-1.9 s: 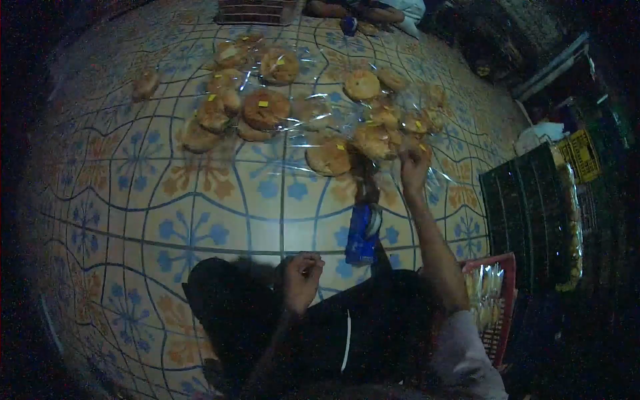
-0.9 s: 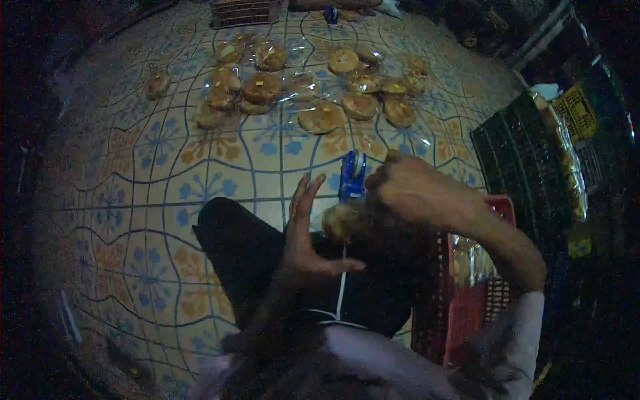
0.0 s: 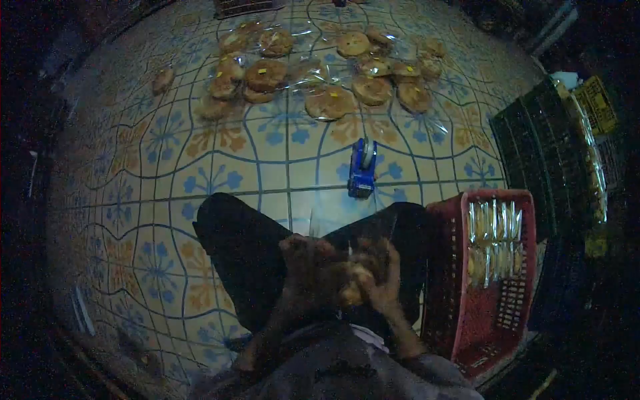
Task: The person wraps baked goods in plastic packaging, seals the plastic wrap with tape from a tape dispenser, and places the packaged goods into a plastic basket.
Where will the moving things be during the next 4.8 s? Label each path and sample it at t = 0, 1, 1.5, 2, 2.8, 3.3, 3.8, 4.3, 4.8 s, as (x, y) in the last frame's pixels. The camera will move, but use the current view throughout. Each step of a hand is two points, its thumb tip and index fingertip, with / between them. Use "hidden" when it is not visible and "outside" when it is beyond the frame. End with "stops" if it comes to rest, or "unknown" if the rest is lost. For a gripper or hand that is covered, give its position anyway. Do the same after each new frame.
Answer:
round pastry in clear plastic bag: (349, 283) (345, 279) (293, 183) (297, 190) (299, 186) (312, 184) (319, 195) (324, 198) (322, 201)
left hand: (326, 258)/(316, 238) (336, 243)/(307, 208) (304, 198)/(302, 201) (297, 192)/(301, 189) (302, 190)/(298, 191) (306, 193)/(305, 195) (306, 186)/(300, 186) (315, 192)/(307, 189) (309, 191)/(306, 192)
right hand: (355, 275)/(386, 233) (374, 224)/(389, 197) (340, 196)/(340, 198) (339, 203)/(341, 197) (334, 197)/(335, 196) (346, 191)/(345, 195) (353, 179)/(370, 171) (365, 177)/(364, 184) (363, 176)/(379, 166)

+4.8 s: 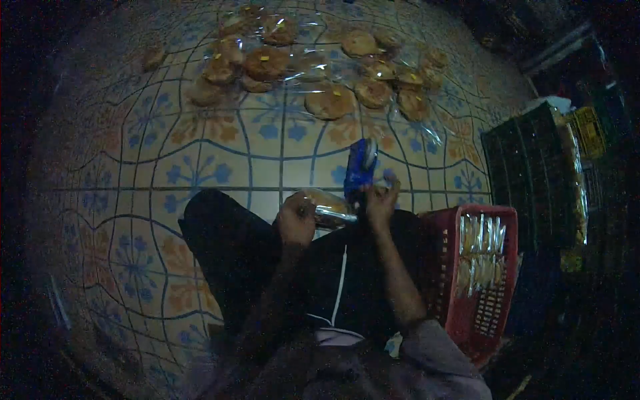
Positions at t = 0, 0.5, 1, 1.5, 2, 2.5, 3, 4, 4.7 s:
round pastry in clear plastic bag: (326, 209) (325, 209) (319, 209) (348, 207) (456, 312) hidden hidden hidden hidden
round pastry in clear plastic bag: (330, 101) (330, 101) (330, 101) (330, 101) (330, 101) (330, 101) (328, 101) (364, 244) (369, 271)
left hand: (309, 195)/(305, 196) (309, 192)/(306, 192) (310, 193)/(310, 204) (297, 203)/(291, 192) (298, 188)/(301, 180) (315, 203)/(317, 204) (316, 198)/(314, 191) (365, 264)/(348, 207) (381, 276)/(356, 233)
right hand: (362, 182)/(378, 173) (349, 214)/(373, 193) (325, 207)/(328, 193) (366, 230)/(380, 204) (459, 324)/(472, 313) (473, 260)/(477, 250) (311, 124)/(312, 92) (428, 229)/(420, 207) (438, 233)/(467, 203)

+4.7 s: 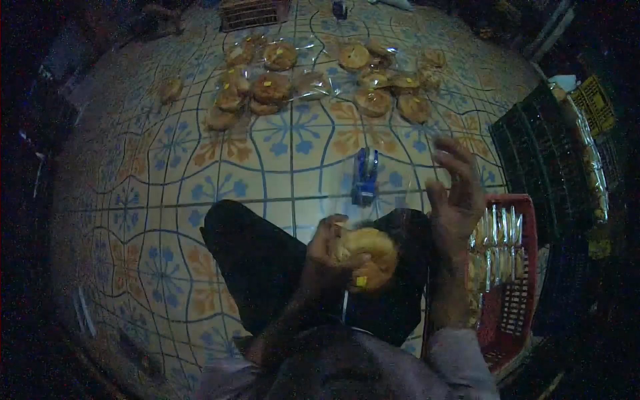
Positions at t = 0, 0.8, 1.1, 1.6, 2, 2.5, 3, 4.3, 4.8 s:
round pastry in clear plastic bag: (366, 258) (350, 281) (353, 287) (333, 184) (315, 196) (318, 198) (317, 196) (327, 205) (332, 205)
left hand: (365, 253)/(343, 218) (340, 268)/(334, 244) (339, 266)/(336, 245) (308, 196)/(307, 180) (305, 199)/(308, 200) (312, 206)/(307, 204) (307, 202)/(303, 200) (302, 194)/(302, 198) (309, 199)/(306, 200)
right hand: (398, 203)/(415, 170) (352, 279)/(384, 245) (371, 271)/(373, 248) (363, 188)/(364, 175) (345, 201)/(343, 204) (345, 202)/(346, 202) (343, 201)/(345, 202) (365, 162)/(363, 168) (369, 187)/(373, 186)

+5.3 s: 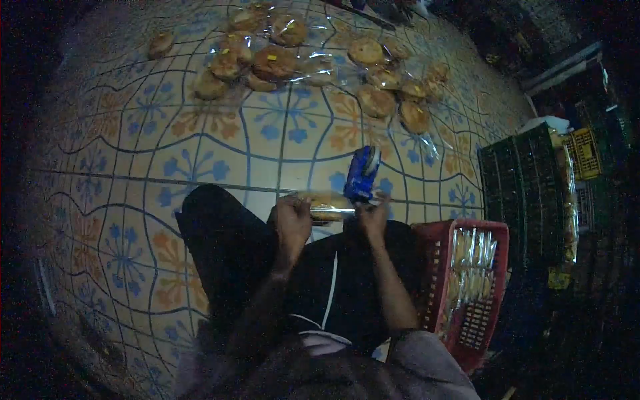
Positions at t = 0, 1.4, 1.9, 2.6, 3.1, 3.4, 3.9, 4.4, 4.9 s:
round pastry in clear plastic bag: (325, 207) (358, 216) (450, 313) hidden hidden hidden hidden hidden hidden
round pastry in clear plastic bag: (225, 65) (225, 65) (225, 65) (225, 65) (230, 83) (308, 151) (413, 292) (432, 263) (370, 296)
left hand: (313, 196)/(308, 195) (327, 209)/(323, 196) (297, 198)/(299, 188) (254, 164)/(256, 161) (244, 148)/(242, 144) (317, 176)/(297, 133) (380, 276)/(370, 207) (384, 239)/(356, 182) (323, 270)/(311, 240)
right hand: (369, 194)/(378, 189) (361, 231)/(377, 209) (450, 320)/(462, 313) (300, 147)/(301, 143) (269, 105)/(267, 108) (351, 139)/(352, 131) (428, 227)/(425, 208) (470, 225)/(482, 196) (378, 288)/(392, 260)

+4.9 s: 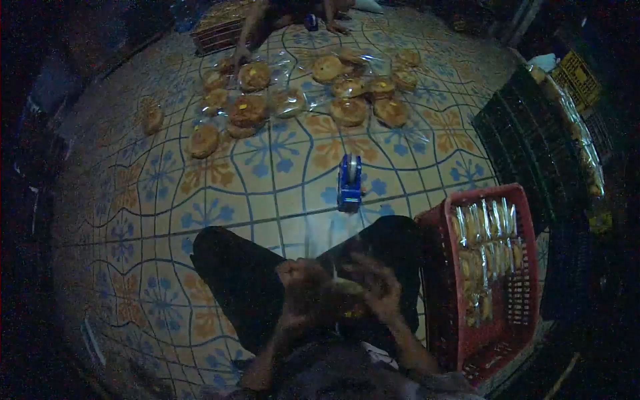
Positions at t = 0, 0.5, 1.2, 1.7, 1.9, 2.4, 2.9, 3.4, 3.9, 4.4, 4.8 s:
round pastry in clear plastic bag: (346, 298) (289, 280) (256, 221) (276, 221) (266, 221) (272, 221) (286, 222) (286, 219) (299, 216) (294, 211) (299, 215)
left hand: (320, 283)/(302, 257) (299, 235)/(295, 215) (288, 216)/(288, 220) (296, 224)/(289, 220) (280, 213)/(283, 215) (295, 216)/(290, 218) (294, 214)/(289, 219) (294, 214)/(290, 215) (299, 215)/(294, 217) stops
right hand: (359, 289)/(370, 259) (354, 225)/(365, 196) (334, 217)/(333, 216) (339, 219)/(338, 219) (326, 225)/(327, 224) (327, 217)/(328, 218) (356, 187)/(357, 191) (365, 187)/(362, 190) (355, 178)/(357, 180) (351, 180)/(354, 183) (347, 197)/(352, 197)

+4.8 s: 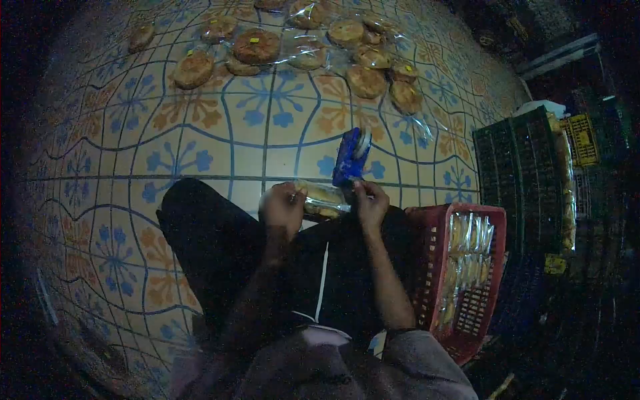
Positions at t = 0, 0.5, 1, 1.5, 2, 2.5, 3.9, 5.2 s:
round pastry in clear plastic bag: (323, 201) (322, 203) (321, 205) (324, 201) (324, 201) (328, 201) (315, 196) (512, 297)
blue tape dispenser: (351, 158) (351, 158) (351, 141) (350, 134) (350, 134) (349, 141) (350, 149) (350, 149)
left hand: (304, 191)/(292, 189) (306, 191)/(292, 186) (301, 192)/(292, 190) (304, 195)/(297, 189) (308, 194)/(300, 193) (310, 194)/(302, 192) (304, 185)/(294, 188) (366, 241)/(363, 218)
right hand: (357, 180)/(361, 181) (348, 195)/(348, 196) (337, 171)/(364, 149) (359, 138)/(356, 141) (360, 149)/(356, 157) (363, 165)/(364, 164) (332, 189)/(362, 165) (504, 306)/(518, 298)

